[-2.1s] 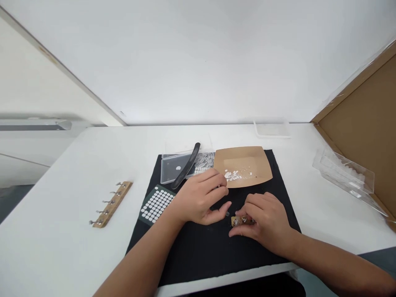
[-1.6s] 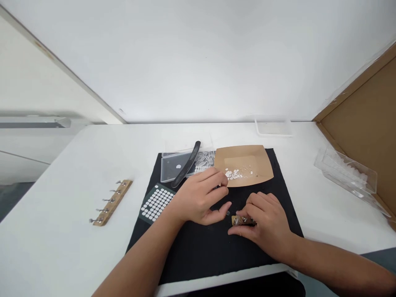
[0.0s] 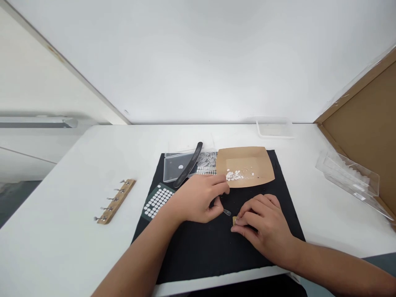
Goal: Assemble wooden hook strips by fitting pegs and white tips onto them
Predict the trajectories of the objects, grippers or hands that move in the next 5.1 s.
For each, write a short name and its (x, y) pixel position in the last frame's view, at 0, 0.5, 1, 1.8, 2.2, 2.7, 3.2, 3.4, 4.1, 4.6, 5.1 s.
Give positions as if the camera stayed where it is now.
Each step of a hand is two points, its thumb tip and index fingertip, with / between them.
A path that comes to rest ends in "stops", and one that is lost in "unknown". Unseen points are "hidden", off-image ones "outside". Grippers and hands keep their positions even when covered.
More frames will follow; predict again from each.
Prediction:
wooden strip with metal pegs: (238, 221) (238, 221) (246, 222) (252, 220) stops
curved black nail file: (191, 166) (191, 166) (191, 166) (191, 166) (192, 160) (199, 153) (244, 171) (237, 169) (241, 172) (238, 170) (237, 169)
small clear nail tip: (227, 213) (227, 213) (229, 214) (247, 219) (252, 192) (258, 182) (256, 169) (257, 167) (252, 163) (249, 163) (244, 168)
left hand: (216, 199)/(229, 195) (218, 214)/(223, 216) (222, 212)/(225, 217) (249, 220)/(235, 207) (199, 158)/(190, 159) (201, 158)/(195, 161) (235, 180)/(237, 168) (232, 179)/(235, 172) (234, 181)/(233, 184) (232, 181)/(229, 181) (231, 180)/(228, 184)
right hand: (233, 223)/(241, 225) (232, 223)/(244, 226) (230, 231)/(242, 224) (251, 215)/(246, 216) (255, 191)/(256, 194) (261, 182)/(259, 185) (256, 168)/(254, 172) (258, 169)/(257, 171) (253, 166)/(254, 172) (251, 165)/(253, 175) (248, 165)/(252, 175)

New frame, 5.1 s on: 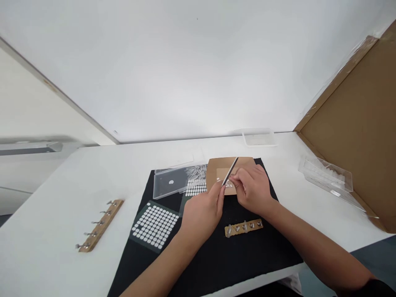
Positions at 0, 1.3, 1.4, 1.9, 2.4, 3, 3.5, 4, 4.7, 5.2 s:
curved black nail file: (226, 179) (226, 179) (226, 178) (225, 180) (225, 179) (226, 182) (185, 166) (180, 183) stops
small clear nail tip: (230, 177) (229, 177) (230, 172) (229, 175) (229, 176) (227, 184) (232, 182) (231, 187) (235, 198) (234, 197)
left hand: (221, 190)/(219, 194) (219, 190)/(218, 196) (219, 190)/(218, 196) (219, 192)/(218, 197) (219, 192)/(218, 197) (219, 194)/(219, 196) (185, 174)/(182, 181) (206, 179)/(206, 175) (236, 200)/(236, 202) (235, 200)/(234, 206)
right hand: (235, 173)/(239, 183) (232, 173)/(238, 183) (233, 171)/(238, 182) (234, 173)/(238, 184) (234, 174)/(239, 184) (232, 175)/(238, 186) (235, 179)/(243, 186) (235, 187)/(239, 193) (233, 201)/(244, 208) (232, 198)/(238, 198)

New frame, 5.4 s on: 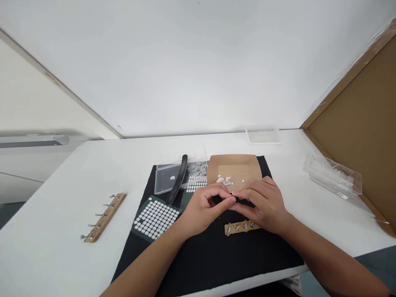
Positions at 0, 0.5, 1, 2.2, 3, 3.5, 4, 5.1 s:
small clear nail tip: (234, 196) (230, 199) (229, 209) hidden hidden (238, 228) stops
left hand: (236, 198)/(233, 205) (229, 200)/(229, 204) (227, 209)/(232, 207) (238, 229)/(240, 234) (235, 232)/(233, 237) (222, 213)/(223, 217) (206, 195)/(204, 201) (229, 231)/(234, 231)
right hand: (232, 199)/(238, 198) (230, 226)/(242, 217) (232, 226)/(245, 229) (233, 226)/(246, 229) (238, 224)/(249, 225) (246, 218)/(252, 211) (257, 195)/(256, 206) (250, 201)/(258, 216)

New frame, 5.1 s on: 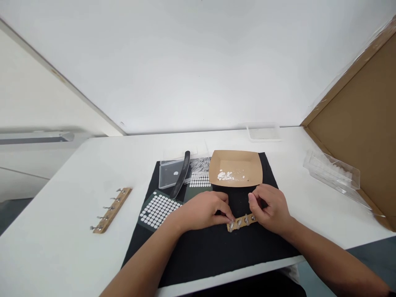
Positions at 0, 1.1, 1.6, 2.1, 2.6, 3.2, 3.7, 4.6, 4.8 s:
curved black nail file: (183, 174) (183, 174) (183, 174) (185, 169) (228, 167) (235, 177) (233, 173) stops
small clear nail tip: hidden (238, 196) (246, 185) (248, 182) (246, 174) (238, 171) (241, 168) (235, 165) (236, 166)
left hand: (231, 223)/(236, 224) (233, 198)/(234, 200) (200, 167)/(196, 166) (187, 171)/(180, 180) (222, 174)/(223, 168) (232, 182)/(232, 179) (230, 182)/(232, 178) (227, 181)/(228, 178) (227, 181)/(228, 178)
right hand: (251, 195)/(258, 209) (240, 199)/(239, 198) (249, 185)/(249, 188) (250, 184)/(250, 188) (247, 177)/(249, 183) (241, 168)/(242, 176) (243, 168)/(243, 174) (237, 166)/(243, 177) (237, 166)/(242, 176)

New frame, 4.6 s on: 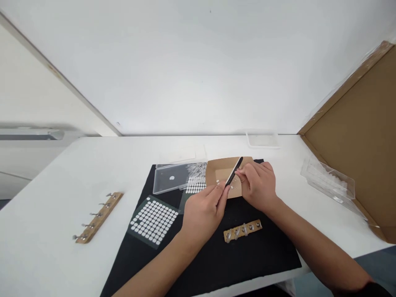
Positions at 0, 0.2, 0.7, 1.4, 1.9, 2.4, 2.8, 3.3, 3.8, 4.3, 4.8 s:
curved black nail file: (230, 179) (230, 180) (228, 177) (229, 177) (229, 174) (188, 164) (188, 173) stops
small clear nail tip: (236, 172) (236, 173) (234, 172) (234, 172) (228, 179) (233, 183) (228, 188) (239, 199) (240, 198) (240, 202) hidden
left hand: (227, 189)/(228, 186) (227, 189)/(227, 185) (225, 188)/(224, 184) (225, 189)/(226, 183) (223, 187)/(225, 179) (187, 170)/(181, 164) (221, 184)/(222, 187) (238, 201)/(239, 200) (243, 199)/(236, 198) (244, 204)/(231, 199) (251, 231)/(244, 218)
right hand: (238, 174)/(243, 185) (237, 174)/(242, 184) (235, 174)/(240, 184) (235, 172)/(241, 184) (232, 174)/(238, 187) (235, 180)/(245, 190) (234, 188)/(242, 198) (237, 196)/(250, 208) (237, 198)/(244, 198) (239, 212)/(240, 203) (252, 237)/(258, 223)

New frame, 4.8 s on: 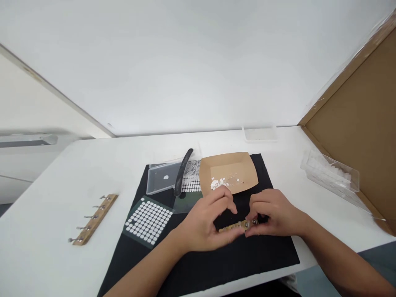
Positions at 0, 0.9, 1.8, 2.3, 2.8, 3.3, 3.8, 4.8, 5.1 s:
wooden strip with metal pegs: (239, 226) (245, 225) (252, 224) (244, 227) (239, 226) (239, 227) (241, 226) stops
left hand: (244, 231)/(237, 217) (254, 259)/(246, 230) (257, 244)/(248, 229) (241, 224)/(240, 224) (242, 232)/(239, 222) (244, 244)/(236, 226) (242, 231)/(233, 227) stops
right hand: (246, 236)/(253, 221) (245, 236)/(253, 222) (250, 241)/(255, 218) (251, 232)/(246, 212) (250, 235)/(246, 227) (246, 237)/(246, 230) (247, 226)/(247, 227) (250, 238)/(249, 227) (250, 239)/(248, 228)

